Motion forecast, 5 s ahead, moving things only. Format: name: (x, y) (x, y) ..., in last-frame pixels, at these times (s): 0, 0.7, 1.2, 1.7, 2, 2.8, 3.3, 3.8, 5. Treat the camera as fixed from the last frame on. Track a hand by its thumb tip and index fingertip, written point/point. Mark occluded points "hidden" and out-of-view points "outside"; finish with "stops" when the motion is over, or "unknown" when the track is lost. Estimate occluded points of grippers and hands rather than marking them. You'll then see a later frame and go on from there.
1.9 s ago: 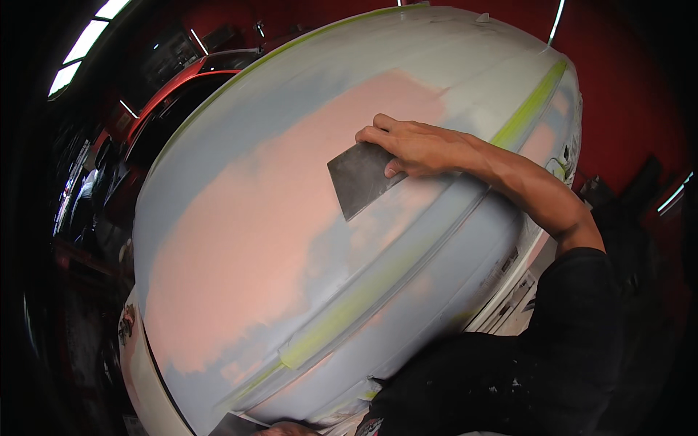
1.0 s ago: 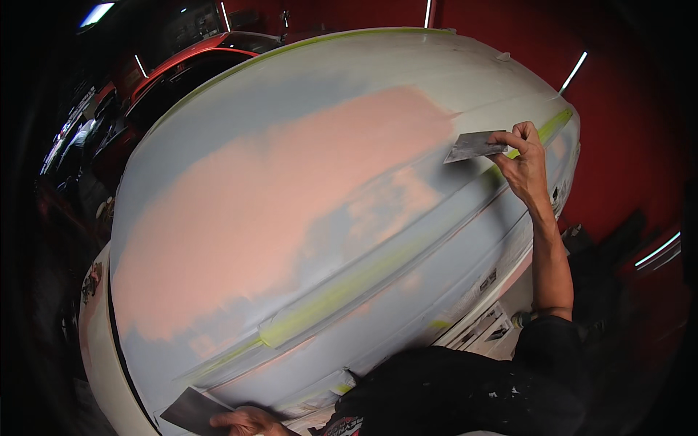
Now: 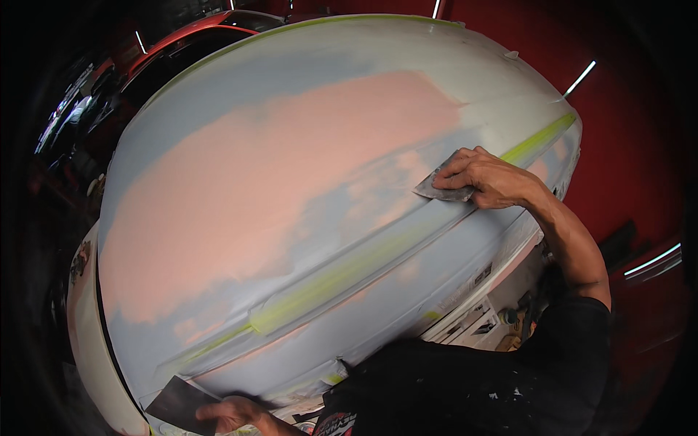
metal putty spreader: (445, 183) (336, 156) (237, 258) (230, 324) (222, 331) (309, 432) outside outside outside
metal putty spreader: (183, 407) (191, 407) (184, 391) outside outside outside outside outside outside
left hand: (194, 413)/(178, 415) (208, 402)/(185, 413) (206, 389)/(184, 402) outside outside outside outside outside outside
right hand: (481, 194)/(440, 186) (364, 142)/(346, 121) (225, 238)/(213, 242) (217, 318)/(204, 307) (210, 328)/(193, 317) (307, 435)/(288, 421) outside outside outside

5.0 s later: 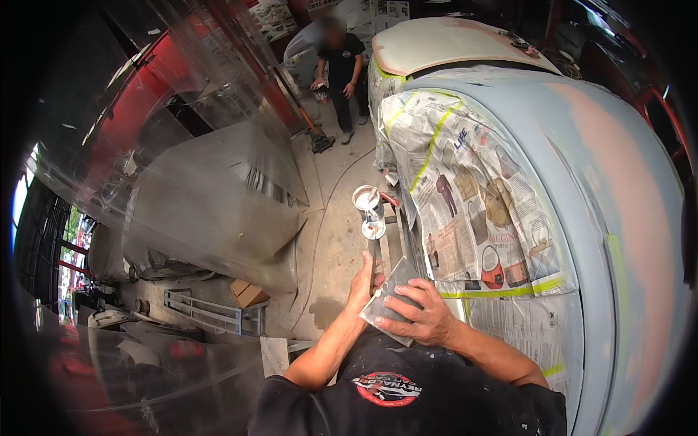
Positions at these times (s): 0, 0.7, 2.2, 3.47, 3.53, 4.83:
metal putty spreader: (393, 303) (433, 257) (457, 283) (411, 272) (412, 271) (376, 302)
metal putty spreader: (374, 277) (421, 278) (424, 268) (372, 231) (373, 232) (386, 248)
left hand: (366, 256)/(380, 263) (413, 266)/(420, 279) (421, 257)/(403, 235) (345, 235)/(358, 218) (352, 237)/(366, 221) (348, 234)/(402, 224)
right hand: (404, 312)/(388, 307) (428, 240)/(438, 232) (453, 285)/(448, 281) (408, 299)/(397, 273) (410, 298)/(399, 272) (388, 323)/(363, 291)

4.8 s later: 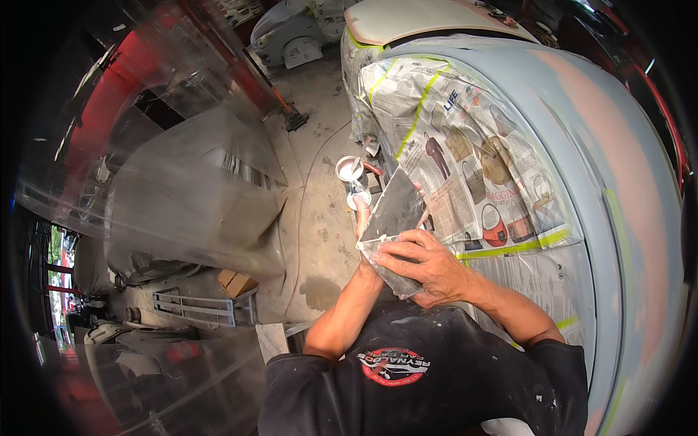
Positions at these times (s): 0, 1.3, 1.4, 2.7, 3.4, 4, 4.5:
metal putty spreader: (393, 266) (389, 235) (388, 239) (462, 196) (420, 268) (465, 226) (455, 233)
metal putty spreader: (395, 209) (381, 199) (384, 201) (363, 237) (387, 234) (260, 249) (361, 228)
left hand: (353, 197)/(409, 183) (359, 196)/(390, 184) (354, 196)/(389, 182) (361, 217)/(366, 220) (378, 216)/(384, 211) (256, 242)/(246, 233) (358, 238)/(354, 223)
right hand: (406, 288)/(380, 255) (394, 258)/(393, 223) (392, 262)/(391, 226) (476, 185)/(477, 194) (416, 255)/(426, 228) (468, 222)/(475, 209) (457, 233)/(460, 218)

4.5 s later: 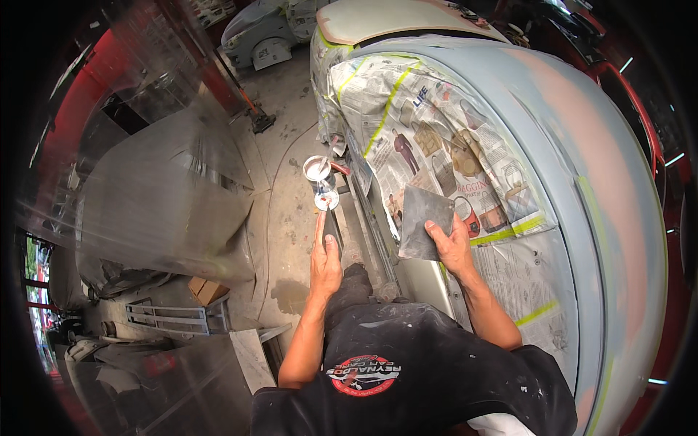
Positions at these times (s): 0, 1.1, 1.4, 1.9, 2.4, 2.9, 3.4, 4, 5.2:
metal putty spreader: (425, 225) (434, 237) (457, 209) (451, 227) (467, 224) (405, 267) (447, 193) (411, 248) (457, 219)
metal putty spreader: (329, 226) (392, 240) (381, 218) (435, 213) (395, 204) (416, 217) (420, 244) (415, 197) (418, 243)
left hand: (327, 236)/(322, 222) (394, 237)/(402, 219) (386, 210)/(387, 200) (436, 215)/(432, 206) (389, 182)/(386, 173) (402, 195)/(435, 201) (416, 229)/(430, 214) (378, 181)/(415, 185) (425, 259)/(426, 217)
right hand: (428, 224)/(429, 210) (461, 224)/(440, 204) (442, 220)/(456, 185) (465, 208)/(459, 187) (458, 250)/(480, 204) (400, 284)/(400, 243) (458, 202)/(452, 192) (396, 266)/(408, 226) (472, 206)/(451, 206)

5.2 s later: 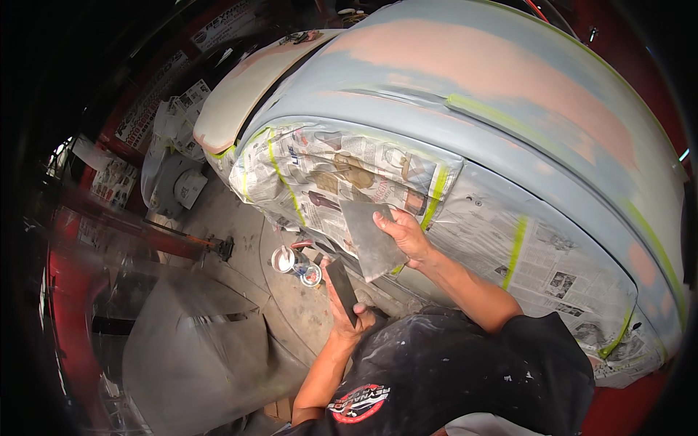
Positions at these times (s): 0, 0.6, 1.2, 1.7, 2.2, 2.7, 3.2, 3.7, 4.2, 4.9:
metal putty spreader: (373, 238) (378, 267) (346, 329) (347, 226) (324, 286) (336, 246) (344, 259) (369, 294) (340, 300) (347, 228)
metal putty spreader: (342, 290) (308, 302) (329, 273) (342, 295) (314, 263) (335, 272) (313, 303) (294, 299) (328, 276) (360, 308)
left hand: (359, 296)/(334, 267) (291, 300)/(295, 296) (287, 269)/(326, 244) (309, 291)/(314, 274) (294, 284)/(314, 258) (330, 276)/(340, 262) (329, 312)/(317, 287) (283, 298)/(290, 292) (309, 293)/(324, 277) (338, 299)/(335, 274)
right hand: (374, 219)/(363, 230) (375, 266)/(373, 253) (363, 343)/(326, 320) (345, 230)/(338, 221) (328, 307)/(315, 273) (338, 247)/(335, 228) (341, 244)/(334, 248) (362, 287)/(357, 277) (350, 317)/(320, 291) (342, 238)/(340, 223)

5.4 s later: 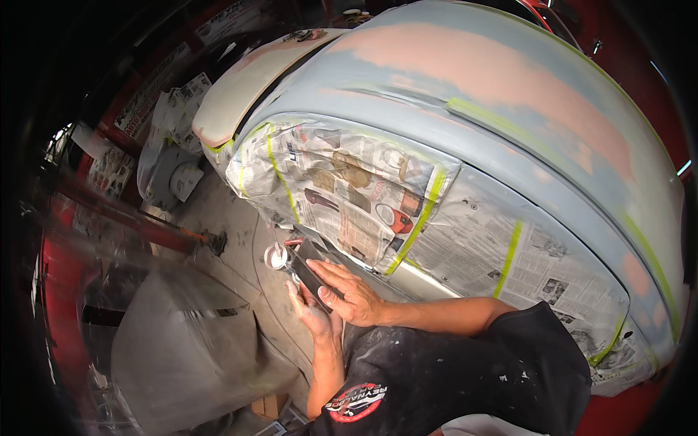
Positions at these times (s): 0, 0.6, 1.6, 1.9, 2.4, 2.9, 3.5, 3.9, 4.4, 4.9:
metal putty spreader: (314, 281) (329, 242) (368, 282) (331, 286) (329, 280) (325, 272) (310, 281) (337, 231) (344, 242) (374, 286)
metal putty spreader: (309, 262) (330, 274) (300, 291) (321, 291) (329, 291) (319, 278) (313, 254) (344, 279) (329, 300) (284, 292)
left hand: (288, 282)/(306, 260) (332, 275)/(343, 266) (289, 292)/(286, 289) (297, 288)/(312, 276) (308, 278)/(333, 256) (310, 279)/(308, 265) (286, 280)/(319, 249) (333, 280)/(338, 267) (341, 311)/(311, 294) (261, 302)/(274, 286)
right hand: (319, 304)/(309, 269) (334, 246)/(335, 226) (359, 276)/(356, 261) (341, 299)/(327, 277) (333, 305)/(321, 266) (334, 279)/(325, 252) (323, 304)/(310, 267) (335, 238)/(334, 230) (344, 237)/(340, 245) (366, 280)/(349, 264)

